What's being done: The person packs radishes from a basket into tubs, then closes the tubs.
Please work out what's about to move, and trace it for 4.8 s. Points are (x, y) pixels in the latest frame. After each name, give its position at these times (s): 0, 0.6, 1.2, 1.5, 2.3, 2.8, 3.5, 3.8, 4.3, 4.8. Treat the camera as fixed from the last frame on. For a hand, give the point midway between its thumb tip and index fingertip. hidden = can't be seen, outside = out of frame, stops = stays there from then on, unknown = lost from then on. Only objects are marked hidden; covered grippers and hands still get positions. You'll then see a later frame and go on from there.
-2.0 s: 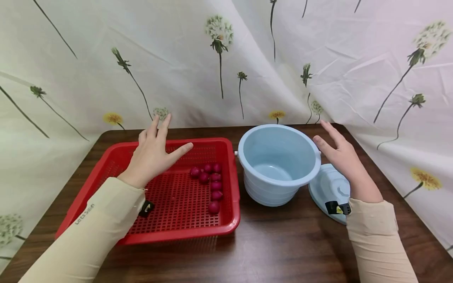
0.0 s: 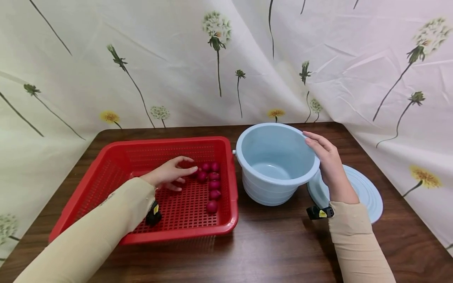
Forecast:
small red radish: (193, 172) (193, 171) (193, 171) (193, 171) (205, 158) (223, 140) (246, 130) (254, 130) (272, 133) (274, 135)
left hand: (186, 164) (187, 171) (186, 172) (186, 172) (198, 160) (213, 143) (235, 133) (244, 133) (261, 135) (265, 138)

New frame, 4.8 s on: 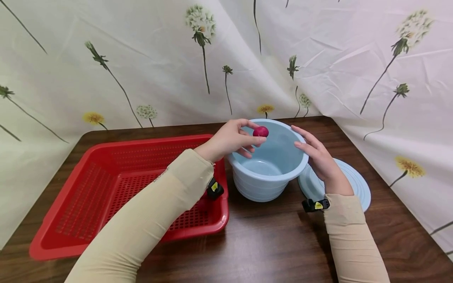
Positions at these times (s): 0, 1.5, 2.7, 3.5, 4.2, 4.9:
small red radish: (260, 133) (274, 167) stops
left hand: (253, 135) (252, 137) (202, 139) (186, 166) (186, 181) (186, 184)

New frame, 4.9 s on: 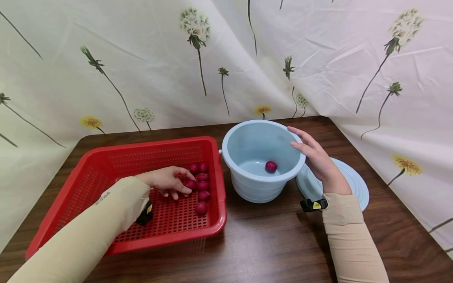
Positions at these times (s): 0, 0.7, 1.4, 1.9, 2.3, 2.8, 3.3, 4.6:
small red radish: (191, 185) (190, 170) (207, 164) (221, 157) (234, 150) (246, 145) (251, 142) (247, 169)
left hand: (184, 186) (184, 172) (200, 167) (213, 158) (227, 152) (240, 146) (244, 144) (245, 147)

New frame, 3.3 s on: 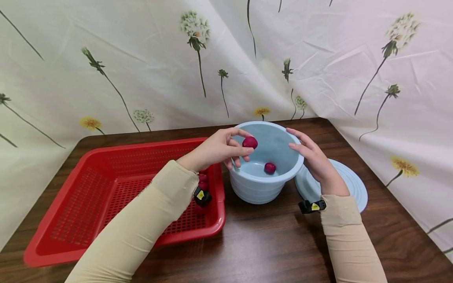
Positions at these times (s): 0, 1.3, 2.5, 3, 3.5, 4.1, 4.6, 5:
small red radish: (250, 143) (246, 170) hidden hidden hidden hidden hidden hidden
left hand: (243, 145) (244, 148) (197, 140) (187, 153) (188, 166) (190, 171) (190, 171) (188, 165)

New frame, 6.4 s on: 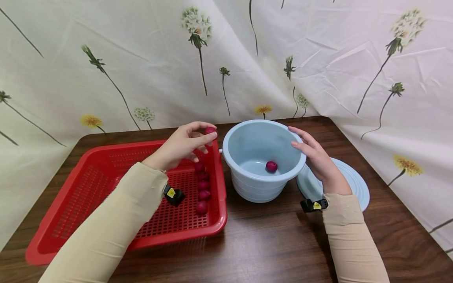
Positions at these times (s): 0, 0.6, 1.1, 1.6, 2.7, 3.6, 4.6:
small red radish: (210, 132) (228, 127) (239, 126) (249, 129) (255, 144) (254, 172) hidden
left hand: (208, 133) (223, 127) (233, 126) (242, 129) (250, 145) (249, 144) (225, 130)

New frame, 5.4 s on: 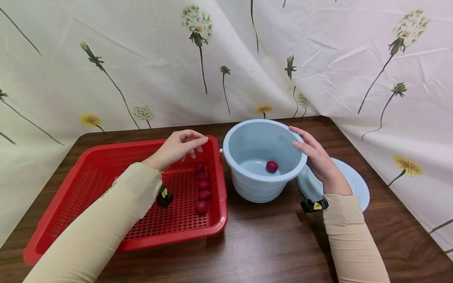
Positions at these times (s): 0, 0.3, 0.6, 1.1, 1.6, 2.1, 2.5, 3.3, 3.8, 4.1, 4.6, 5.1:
small red radish: (199, 167) (199, 167) (199, 167) (199, 167) (201, 167) (201, 167) (201, 167) (202, 152) (206, 141) (210, 135) (224, 130) (239, 132)
left hand: (197, 141) (196, 150) (195, 157) (193, 166) (194, 168) (194, 168) (193, 168) (196, 153) (199, 141) (202, 135) (216, 130) (231, 132)

